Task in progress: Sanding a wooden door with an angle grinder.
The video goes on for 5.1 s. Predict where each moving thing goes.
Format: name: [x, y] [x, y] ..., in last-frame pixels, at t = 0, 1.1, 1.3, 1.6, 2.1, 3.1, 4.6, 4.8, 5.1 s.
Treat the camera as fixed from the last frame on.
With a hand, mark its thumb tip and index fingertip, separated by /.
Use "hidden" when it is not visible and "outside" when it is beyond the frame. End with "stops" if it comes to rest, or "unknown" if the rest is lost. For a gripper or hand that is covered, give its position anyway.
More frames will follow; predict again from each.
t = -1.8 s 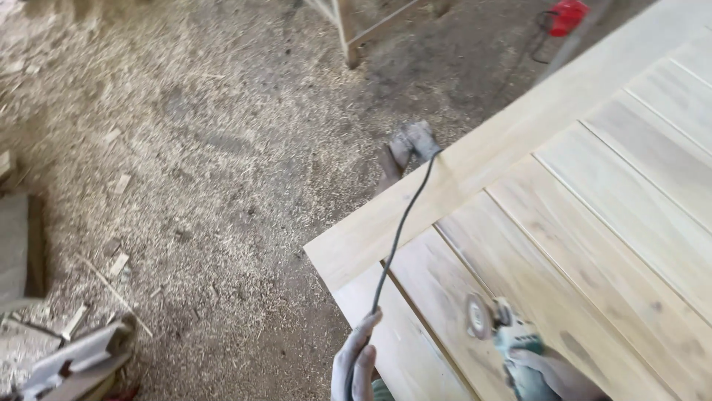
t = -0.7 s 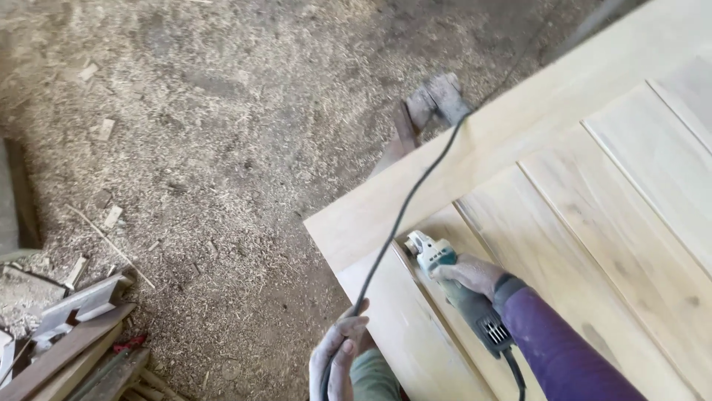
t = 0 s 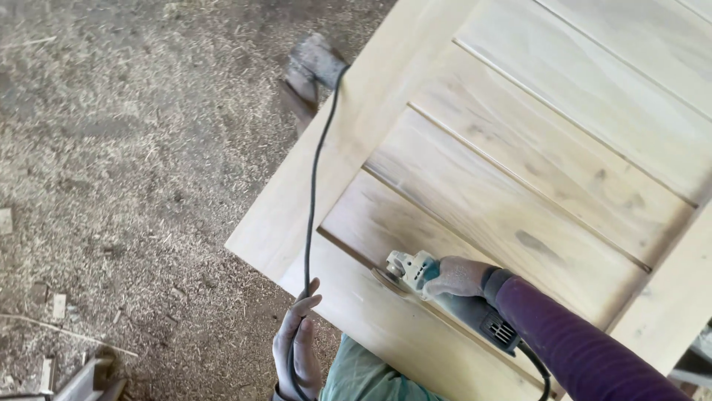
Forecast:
teal angle grinder: [443, 290] outside outside [592, 391] [490, 316] [433, 284] hidden hidden [350, 349]
black power cord: [308, 239] [414, 262] [413, 261] [406, 253] [354, 233] [335, 227] [341, 244] [296, 259] [256, 282]
left hand: [306, 317]/[319, 296] [454, 323]/[444, 317] [454, 324]/[443, 320] [442, 323]/[436, 313] [383, 307]/[377, 299] [349, 287]/[348, 282] [344, 332]/[338, 322] [286, 334]/[288, 319] [245, 343]/[256, 324]
right hand: [429, 292]/[442, 288] outside outside outside/[592, 399] [475, 323]/[490, 317] [418, 288]/[427, 284] unknown

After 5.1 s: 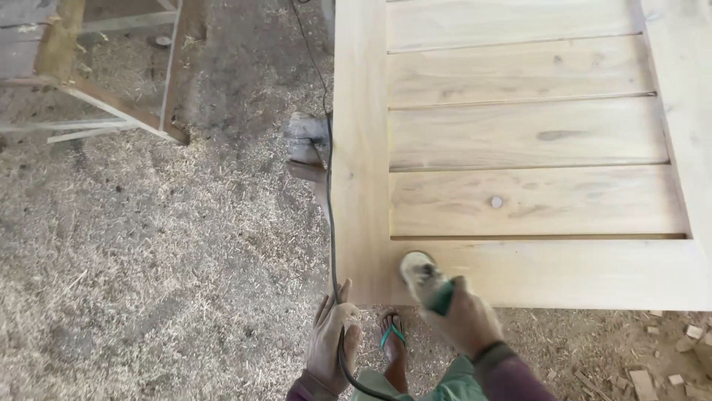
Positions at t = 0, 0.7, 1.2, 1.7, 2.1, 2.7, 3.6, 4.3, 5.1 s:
teal angle grinder: [443, 299] [502, 291] [608, 299] outside [607, 275] [454, 255] [500, 268] [476, 259] [652, 294]
black power cord: [334, 273] [366, 265] [382, 253] [388, 261] [384, 254] [342, 259] [354, 253] [365, 253] [399, 244]
left hand: [356, 321]/[355, 311] [408, 328]/[394, 299] [433, 317]/[418, 283] [432, 316]/[417, 280] [428, 306]/[411, 278] [377, 313]/[360, 291] [387, 308]/[372, 288] [401, 304]/[384, 282] [439, 283]/[423, 250]
right hand: [426, 311]/[454, 288] [482, 298]/[507, 285] [586, 303]/[611, 296] [695, 286]/[709, 300] [588, 273]/[601, 276] [438, 264]/[467, 253] [473, 272]/[497, 267] [458, 270]/[483, 256] [625, 288]/[642, 301]

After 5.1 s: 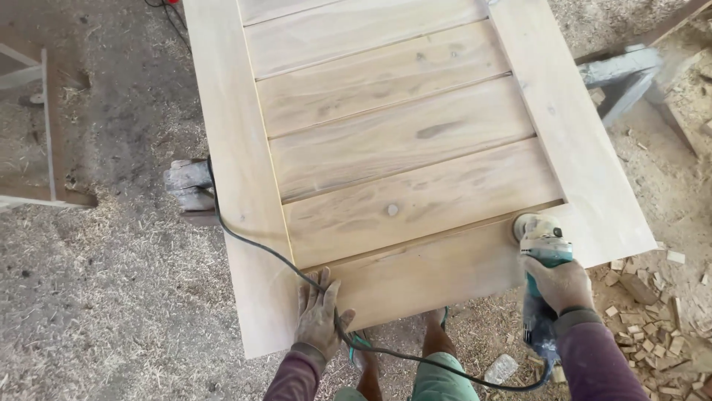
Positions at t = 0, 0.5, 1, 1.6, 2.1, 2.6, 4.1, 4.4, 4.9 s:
teal angle grinder: [546, 265] [397, 279] [312, 301] [445, 293] [557, 276] [591, 279] [352, 336] [409, 325] [486, 315]
black power cord: [307, 280] [248, 315] [204, 329] [296, 288] [337, 272] [341, 268] [245, 316] [282, 297] [321, 281]
left hand: [353, 309]/[334, 279] [289, 357]/[271, 324] [238, 368]/[228, 333] [343, 328]/[326, 298] [388, 307]/[376, 281] [391, 304]/[378, 279] [282, 351]/[271, 318] [324, 332]/[309, 303] [367, 315]/[351, 290]
right hand: [523, 266]/[541, 273] [381, 291]/[405, 277] [300, 319]/[326, 294] [428, 306]/[453, 288] [535, 279]/[546, 279] [569, 278]/[580, 287] [345, 352]/[366, 325] [399, 343]/[422, 316] [469, 327]/[491, 313]

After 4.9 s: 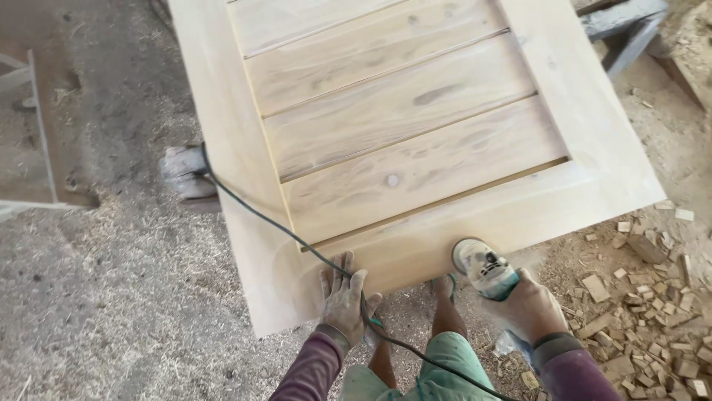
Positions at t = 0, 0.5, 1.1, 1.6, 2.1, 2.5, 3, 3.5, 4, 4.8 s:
teal angle grinder: [501, 286] [629, 252] hidden hidden [366, 318] [450, 265] [610, 238] [611, 266] [543, 273] [382, 310]
black power cord: [330, 263] [349, 254] [365, 238] [343, 248] [318, 259] [295, 269] [330, 257] [345, 261] [310, 279] [260, 308]
left hand: [379, 293]/[362, 270] [394, 279]/[377, 268] [404, 292]/[390, 281] unknown
right hand: [484, 299]/[506, 284] [606, 255]/[614, 260] unknown

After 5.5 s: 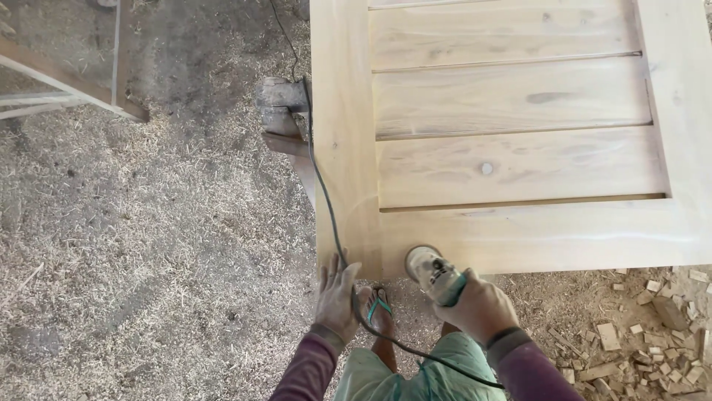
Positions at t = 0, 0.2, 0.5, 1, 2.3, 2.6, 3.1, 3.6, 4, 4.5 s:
teal angle grinder: [449, 290] [482, 291] [565, 298] [433, 274] [544, 254] [450, 255] [456, 233] [616, 250] outside [577, 264]
black power cord: [340, 254] [355, 250] [361, 247] [349, 240] [398, 207] [346, 211] [363, 220] [457, 207] [474, 205] [420, 220]
left hand: [368, 285]/[357, 262] [386, 283]/[372, 258] [393, 281]/[379, 258] [379, 274]/[364, 252] [434, 242]/[410, 213] [377, 251]/[358, 220] [394, 255]/[376, 225] [500, 239]/[479, 212] [517, 241]/[495, 211] [462, 263]/[440, 234]
right hand: [438, 307]/[461, 287] [469, 305]/[491, 289] [536, 297]/[551, 298] [435, 278]/[454, 274] [529, 256]/[552, 257] [438, 264]/[463, 255] [444, 242]/[465, 235] [599, 254]/[610, 246] [692, 255]/[704, 266] [555, 266]/[570, 266]

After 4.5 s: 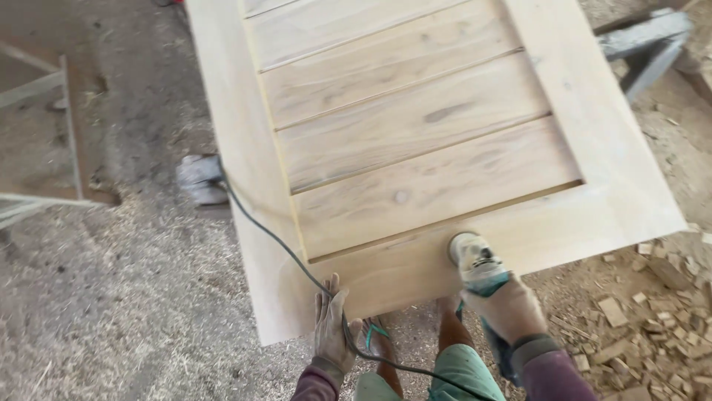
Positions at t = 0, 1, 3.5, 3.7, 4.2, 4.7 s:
teal angle grinder: [487, 286] [472, 316] [633, 100] [636, 155] [669, 216] [595, 95]
black power cord: [316, 282] [289, 309] [615, 209] [666, 218] [673, 267] [571, 219]
left hand: [359, 318]/[344, 287] [333, 344]/[317, 312] [686, 210]/[660, 217] outside/[699, 219] outside/[698, 258] [645, 200]/[610, 218]
right hand: [465, 294]/[485, 287] [453, 332]/[472, 316] [651, 130]/[620, 118] [668, 169]/[628, 147] [696, 221]/[657, 196] [607, 110]/[581, 92]

